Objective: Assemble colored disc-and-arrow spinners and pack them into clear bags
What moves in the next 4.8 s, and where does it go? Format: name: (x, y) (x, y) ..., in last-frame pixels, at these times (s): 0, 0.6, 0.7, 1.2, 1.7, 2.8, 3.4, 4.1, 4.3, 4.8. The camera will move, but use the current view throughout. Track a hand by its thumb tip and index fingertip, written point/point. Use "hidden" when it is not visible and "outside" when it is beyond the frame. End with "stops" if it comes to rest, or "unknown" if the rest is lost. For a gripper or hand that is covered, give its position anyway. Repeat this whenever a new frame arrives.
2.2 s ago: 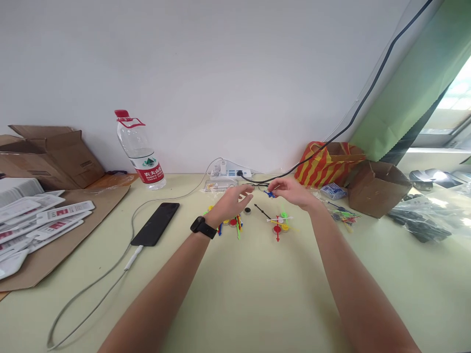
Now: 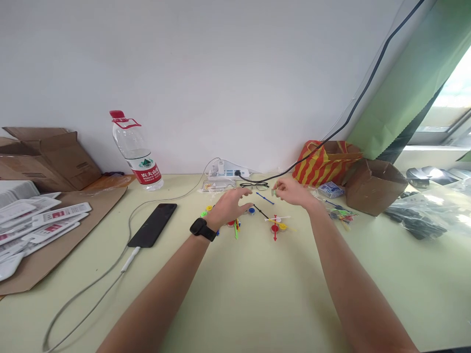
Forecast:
white plastic disc: (277, 220) hidden hidden hidden hidden (255, 197) (255, 201) (257, 215) stops
red plastic arrow: (275, 229) (275, 229) (275, 229) (275, 229) (275, 229) (275, 229) (275, 229) (275, 229) (273, 223) (264, 195)
red plastic disc: (274, 228) (274, 228) (274, 228) (274, 228) (274, 228) (274, 228) (274, 228) (274, 228) (272, 223) (263, 195)
left hand: (254, 206)/(254, 196) (255, 214)/(250, 211) (255, 222)/(251, 218) (249, 220)/(250, 213) (249, 217)/(255, 211) (257, 206)/(258, 204) (255, 205)/(257, 204) (255, 218)/(256, 219) (250, 212)/(251, 212) (263, 204)/(262, 196)
right hand: (277, 195)/(274, 193) (261, 202)/(257, 201) (265, 206)/(261, 203) (282, 225)/(279, 218) (286, 206)/(287, 204) (257, 204)/(253, 202) (256, 205)/(255, 197) (271, 215)/(268, 209) (276, 231)/(271, 223) (260, 198)/(262, 199)

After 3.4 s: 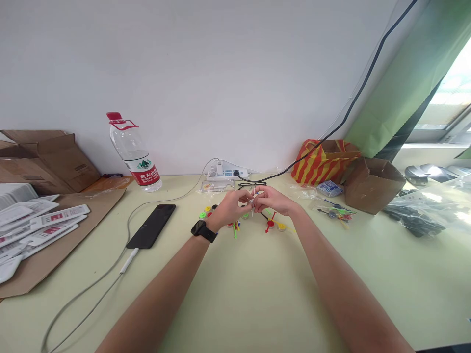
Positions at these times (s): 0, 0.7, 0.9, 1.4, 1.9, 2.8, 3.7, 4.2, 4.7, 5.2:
white plastic disc: (252, 201) (255, 215) (256, 214) (256, 214) (256, 214) (256, 214) (256, 214) (256, 214) (256, 214) (251, 214)
red plastic arrow: (270, 223) (270, 223) (269, 223) (259, 195) (262, 203) hidden hidden (260, 209) (260, 217) (259, 225)
red plastic disc: (270, 223) (270, 223) (269, 223) (259, 195) (252, 211) (246, 223) hidden hidden hidden hidden
yellow plastic disc: (281, 226) (281, 226) (281, 226) (281, 226) (281, 226) (256, 200) (256, 216) (255, 222) (255, 222) hidden
left hand: (254, 205)/(255, 204) (253, 218)/(254, 220) (249, 212)/(250, 212) (261, 204)/(260, 196) (255, 216)/(255, 215) (258, 205)/(260, 202) (255, 224)/(256, 222) (257, 224)/(254, 216) (251, 226)/(251, 206) (255, 225)/(254, 207)
right hand: (255, 205)/(254, 197) (269, 215)/(266, 209) (275, 231)/(270, 223) (258, 198)/(260, 199) (263, 204)/(259, 200) (257, 201)/(258, 198) (261, 217)/(260, 215) (259, 202)/(261, 199) (265, 215)/(263, 208) (261, 213)/(257, 208)

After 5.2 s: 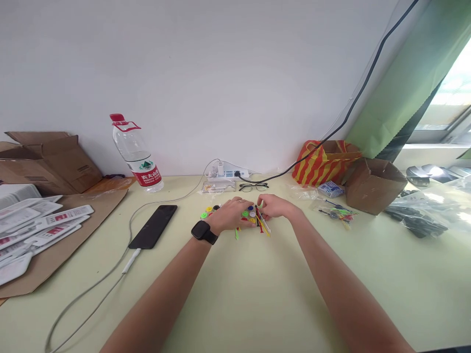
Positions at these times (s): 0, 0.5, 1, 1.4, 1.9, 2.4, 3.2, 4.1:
clear plastic bag: (336, 214) (336, 214) (336, 214) (336, 214) (336, 214) (336, 214) (336, 214) (303, 211)
left hand: (256, 225)/(255, 207) (224, 215)/(225, 202) (218, 211)/(221, 198) (215, 208)/(214, 195) (218, 215)/(221, 201) (218, 211)/(222, 203) (222, 211)/(225, 205) (253, 213)/(251, 205)
right hand: (262, 213)/(258, 208) (245, 213)/(244, 203) (244, 214)/(244, 201) (243, 214)/(248, 201) (237, 214)/(241, 199) (224, 218)/(220, 208) (258, 203)/(255, 196) (313, 211)/(315, 206)

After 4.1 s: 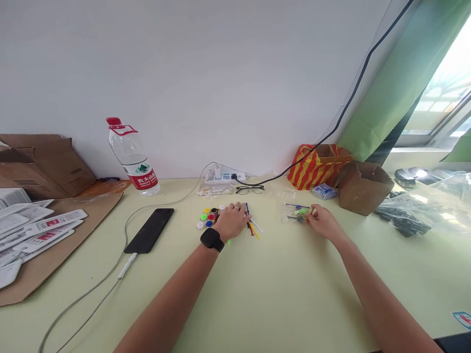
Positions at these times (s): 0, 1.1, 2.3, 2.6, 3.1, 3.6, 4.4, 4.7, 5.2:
clear plastic bag: (298, 213) (309, 185) hidden hidden hidden hidden hidden hidden hidden
blue plastic arrow: hidden hidden (250, 186) (253, 191) (265, 196) (267, 200) (272, 207) stops
blue plastic disc: hidden hidden hidden hidden (263, 193) (260, 200) (257, 210) stops
red plastic arrow: hidden hidden hidden hidden hidden hidden (294, 209) (292, 206) (274, 191)
red plastic disc: hidden hidden hidden hidden hidden hidden (295, 206) (293, 204) (273, 189)
right hand: (308, 213)/(309, 208) (327, 186)/(319, 184) (274, 225)/(275, 215) (280, 215)/(281, 210) (261, 195)/(261, 193) unknown

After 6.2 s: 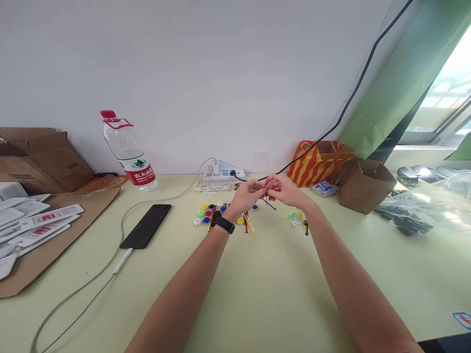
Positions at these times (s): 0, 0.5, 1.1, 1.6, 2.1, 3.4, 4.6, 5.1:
red plastic arrow: (267, 189) (282, 206) stops
red plastic disc: (266, 189) (264, 197) (262, 207) stops
green plastic disc: (293, 216) (293, 216) (292, 211) (265, 190) (264, 188) (255, 213) stops
yellow plastic disc: (299, 215) (299, 215) (299, 215) (299, 215) (299, 215) (282, 184) hidden (262, 213)
white plastic disc: (296, 224) (296, 224) (296, 224) (296, 224) (296, 224) (296, 224) (294, 223) (281, 203)
left hand: (267, 191)/(266, 190) (279, 214)/(278, 212) (261, 212)/(261, 203) (273, 197)/(271, 189) (269, 193)/(269, 186) (272, 199)/(272, 187) (263, 214)/(264, 208) (260, 213)/(258, 210)
right hand: (268, 195)/(265, 188) (284, 203)/(277, 199) (291, 210)/(290, 208) (262, 192)/(269, 190) (266, 189)/(263, 185) (279, 191)/(282, 190) (295, 226)/(296, 216) (280, 217)/(285, 210)

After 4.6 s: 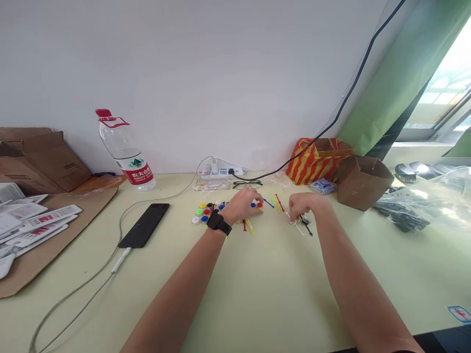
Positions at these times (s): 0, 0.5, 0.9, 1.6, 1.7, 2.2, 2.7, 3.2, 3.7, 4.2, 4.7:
white plastic disc: (292, 221) (279, 201) (265, 180) (262, 186) hidden hidden hidden (253, 217) (253, 217) (253, 217) hidden
black plastic arrow: (306, 224) (306, 224) (306, 224) (306, 224) (306, 224) (308, 224) (294, 204) (262, 179) (251, 183) (252, 187) (269, 206)
black plastic disc: (305, 222) (305, 222) hidden hidden hidden (308, 222) (288, 203) (263, 180) (261, 182) (260, 184) (267, 221)
left hand: (262, 212)/(262, 207) (258, 212)/(257, 208) (271, 196)/(270, 189) (264, 202)/(264, 200) (267, 214)/(266, 212) (260, 224)/(262, 219) (256, 223)/(258, 220) (274, 197)/(268, 189) (262, 181)/(264, 179) (265, 191)/(264, 186) (269, 227)/(273, 224)
right hand: (293, 223)/(295, 214) (278, 215)/(284, 208) (260, 190)/(267, 181) (266, 192)/(264, 194) (269, 196)/(268, 195) (302, 225)/(304, 215) (295, 207)/(294, 206) (263, 182)/(266, 185) (261, 181)/(260, 182) (265, 190)/(264, 186) (267, 202)/(270, 198)

